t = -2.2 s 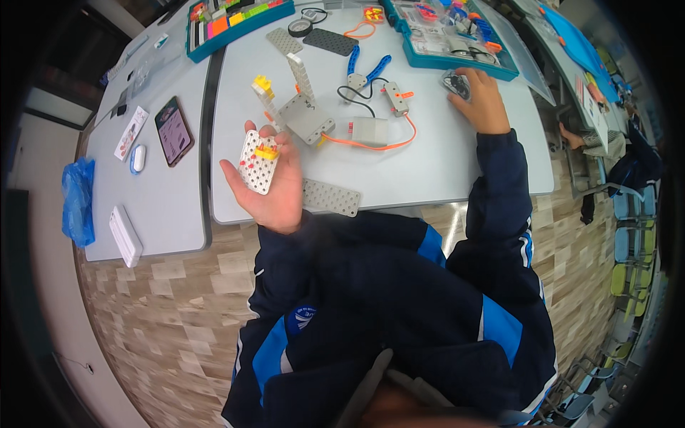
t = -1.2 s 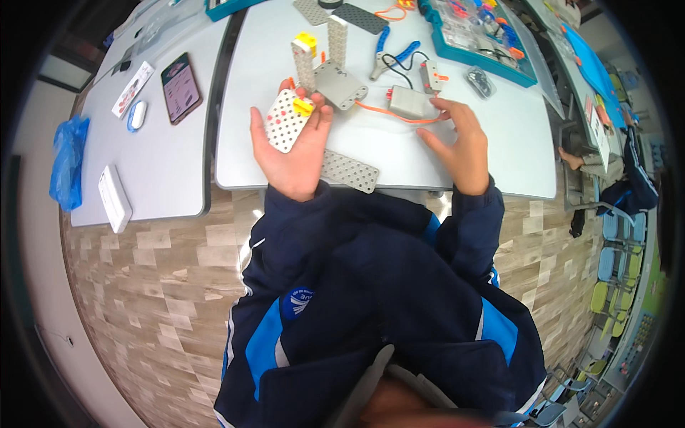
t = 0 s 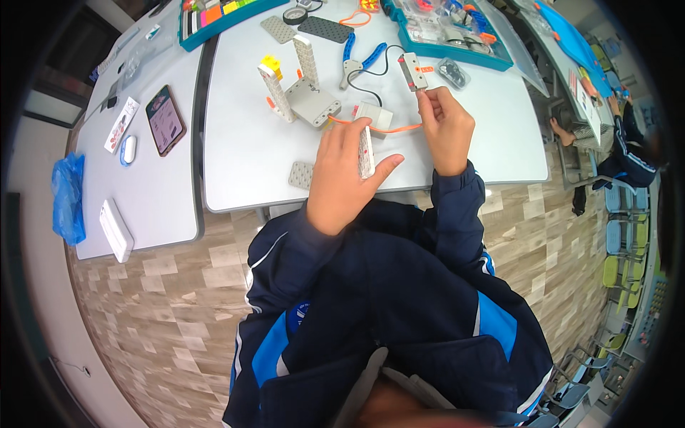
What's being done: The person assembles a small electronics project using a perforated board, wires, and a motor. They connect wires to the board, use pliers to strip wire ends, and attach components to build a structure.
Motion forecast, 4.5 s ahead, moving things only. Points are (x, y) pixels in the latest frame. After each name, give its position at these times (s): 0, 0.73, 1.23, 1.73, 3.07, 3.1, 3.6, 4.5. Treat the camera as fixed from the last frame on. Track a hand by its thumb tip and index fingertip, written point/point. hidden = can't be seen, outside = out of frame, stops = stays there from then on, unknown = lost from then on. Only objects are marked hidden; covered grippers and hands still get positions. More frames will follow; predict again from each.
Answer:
white perforated plate with red pins: (366, 152) (330, 145) hidden hidden hidden hidden (284, 137) (284, 137)
small yellow block with red pins: (345, 147) (349, 146) (335, 167) stops
gray switch module with orange lever: (413, 72) (405, 64) (390, 92) (419, 79) (428, 88) stops
gray motor with black cable: (376, 118) (376, 118) (376, 118) (376, 118) (376, 118) (376, 118) (376, 118) (452, 135)
orange cable with white plug: (394, 131) (378, 117) (378, 136) stops
left hand: (397, 160)/(366, 119) (358, 157)/(327, 122) (392, 79)/(368, 47) (388, 118)/(375, 96) (359, 76)/(371, 66) (362, 75)/(374, 63) (356, 180)/(351, 143) (332, 162)/(329, 140)
right hand: (419, 95)/(426, 100) (416, 82)/(423, 88) (395, 95)/(400, 98) (419, 93)/(429, 89) (423, 92)/(428, 76) (423, 95)/(428, 79) (403, 155)/(416, 135) (449, 148)/(462, 124)

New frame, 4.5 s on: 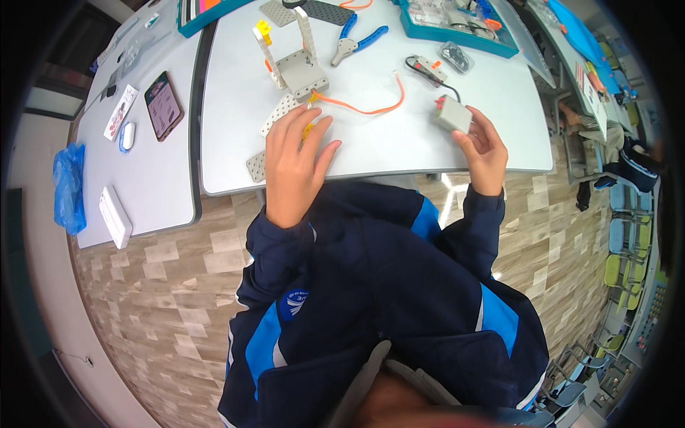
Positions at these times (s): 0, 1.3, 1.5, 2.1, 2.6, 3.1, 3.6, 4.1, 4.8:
gray motor with black cable: (453, 116) (280, 153) (288, 157) (291, 148) (275, 167) (276, 165) (250, 155) (319, 159) (320, 163)
blue-handled pliers: (347, 47) (347, 43) (366, 45) (475, 33) (384, 157) (358, 173) (393, 155) (395, 47) (397, 88)
small red pin: hidden hidden hidden hidden hidden hidden (375, 130) (371, 44) (368, 93)
left hand: (330, 143)/(327, 121) (319, 145)/(309, 120) (342, 147)/(327, 121) (354, 146)/(319, 122) (340, 162)/(307, 132) (338, 142)/(318, 143) (261, 121)/(265, 129) (343, 124)/(343, 143) (351, 122)/(355, 132)
right hand: (452, 132)/(465, 108) (371, 40)/(342, 28) (390, 46)/(361, 30) (440, 51)/(427, 35) (409, 168)/(399, 142) (377, 181)/(384, 163) (388, 164)/(410, 179) (407, 57)/(411, 46) (420, 101)/(402, 81)

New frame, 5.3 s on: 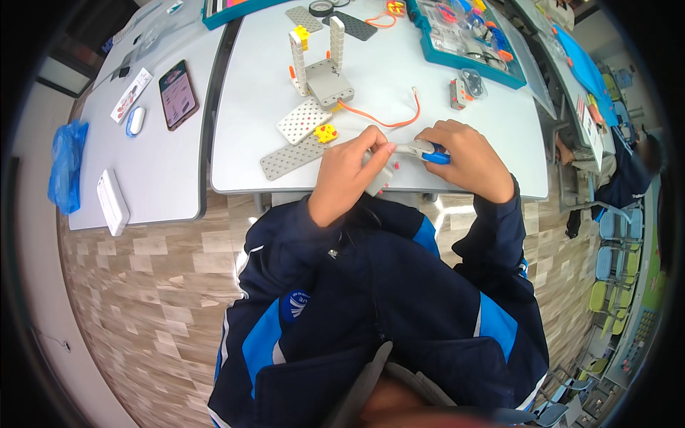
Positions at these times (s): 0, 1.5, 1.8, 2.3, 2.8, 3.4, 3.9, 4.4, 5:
gray motor with black cable: (378, 174) (355, 157) (356, 157) (332, 157) (353, 183) hidden hidden (365, 157) (357, 164)
blue-handled pliers: (422, 150) (399, 175) (401, 175) (398, 202) (453, 139) (442, 165) (465, 163) (403, 186) (387, 196)
small red pin: (393, 148) (415, 131) stops
small red pin: hidden (370, 162) (371, 162) (372, 184) (428, 128) hidden hidden (371, 125) (371, 125)
small red pin: hidden (368, 171) (368, 171) (346, 177) (359, 200) hidden hidden (377, 172) (363, 179)
left hand: (391, 148)/(382, 150) (350, 118)/(351, 133) (349, 119)/(351, 138) (305, 107)/(309, 128) (365, 141)/(360, 143) (405, 164)/(402, 161) (399, 129)/(378, 133) (365, 109)/(367, 138) (355, 117)/(355, 137)
right hand: (431, 159)/(424, 139) (402, 186)/(404, 164) (403, 187)/(406, 164) (388, 212)/(402, 210) (452, 148)/(459, 130) (442, 172)/(441, 147) (456, 163)/(462, 153) (400, 196)/(419, 192) (380, 202)/(401, 201)

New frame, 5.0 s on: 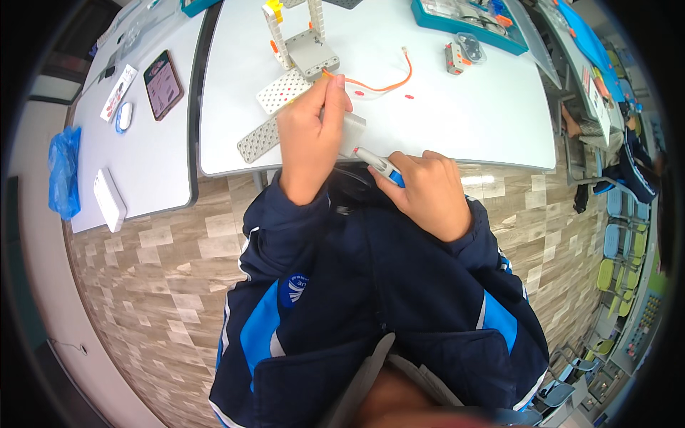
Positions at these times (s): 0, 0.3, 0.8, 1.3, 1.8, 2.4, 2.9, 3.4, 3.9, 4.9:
gray motor with black cable: (350, 135) (220, 118) (351, 174) (390, 129) (353, 128) (364, 107) (355, 124) (355, 124) (353, 119) (422, 180)
blue-handled pliers: (383, 167) (427, 167) (430, 166) (443, 92) stops
small red pin: (356, 151) (405, 145) hidden hidden hidden hidden hidden hidden hidden hidden
left hand: (340, 85)/(342, 107) (222, 63)/(237, 80) (369, 132)/(358, 137) (396, 93)/(379, 99) (337, 93)/(329, 107) (392, 109)/(394, 101) (383, 121)/(385, 90) (361, 162)/(350, 118) (356, 146)/(358, 101) (386, 152)/(395, 148)
right hand: (376, 174)/(398, 171) (407, 174)/(423, 179) (417, 170)/(434, 167) (427, 96)/(441, 84) (369, 103)/(372, 96) (392, 96)/(372, 95) (379, 39)/(378, 54) outside (409, 22)/(400, 12) (429, 203)/(413, 163)

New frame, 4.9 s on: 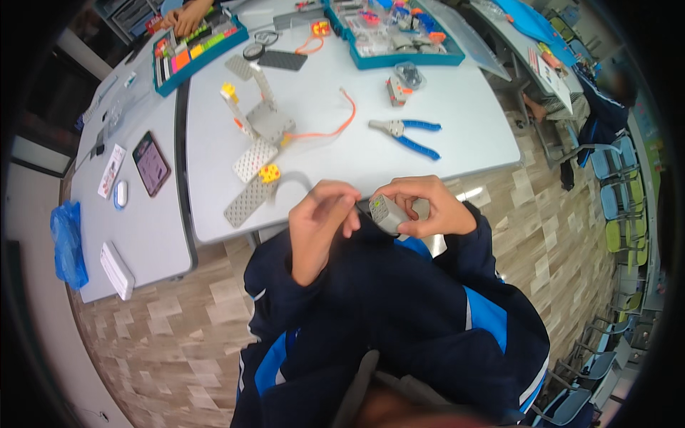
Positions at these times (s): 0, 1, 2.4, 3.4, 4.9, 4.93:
gray motor with black cable: (390, 212) (433, 173) (386, 183) (380, 221) (450, 49) (450, 49)
left hand: (346, 196)/(355, 190) (325, 182)/(344, 187) (375, 210)/(371, 216) (366, 193)/(365, 209) (362, 225)/(365, 201) (362, 223)/(366, 200)
right hand: (399, 230)/(376, 198) (451, 176)/(399, 158) (385, 201)/(389, 164) (388, 235)/(377, 206) (443, 51)/(442, 42) (444, 50)/(444, 42)

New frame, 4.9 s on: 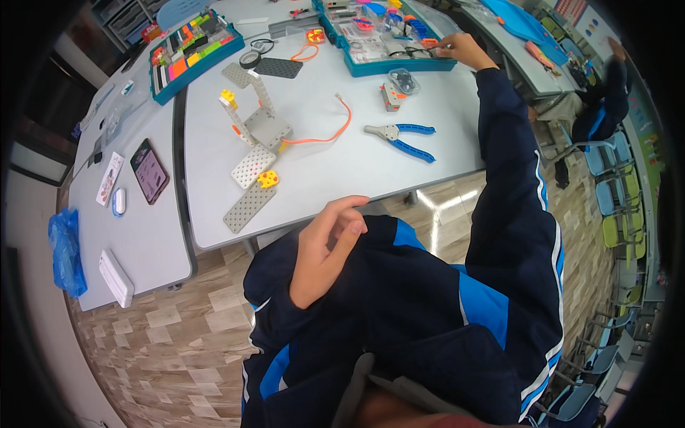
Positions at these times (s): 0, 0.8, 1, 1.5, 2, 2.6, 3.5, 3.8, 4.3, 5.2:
small yellow block with red pins: (268, 179) (268, 179) (268, 179) (268, 179) (268, 179) (268, 179) (268, 179) (269, 174) (314, 176) (297, 200)
blue-handled pliers: (389, 133) (389, 133) (389, 133) (389, 133) (389, 133) (389, 133) (389, 133) (389, 133) (374, 170) (328, 223)
left hand: (360, 221)/(363, 199) (356, 218)/(364, 205) (348, 216)/(356, 205) (350, 215)/(360, 207) (358, 216)/(368, 210) (354, 216)/(365, 211) (264, 196)/(248, 180) (275, 182)/(264, 164) (320, 184)/(308, 164) (309, 189)/(310, 203)
right hand: (436, 51)/(436, 44) (427, 44)/(442, 40) (428, 46)/(442, 45) (434, 40)/(447, 37) (433, 46)/(443, 46) (452, 43)/(453, 41) (447, 46)/(452, 42) (420, 114)/(421, 91) (393, 191)/(383, 157) (334, 238)/(333, 212)

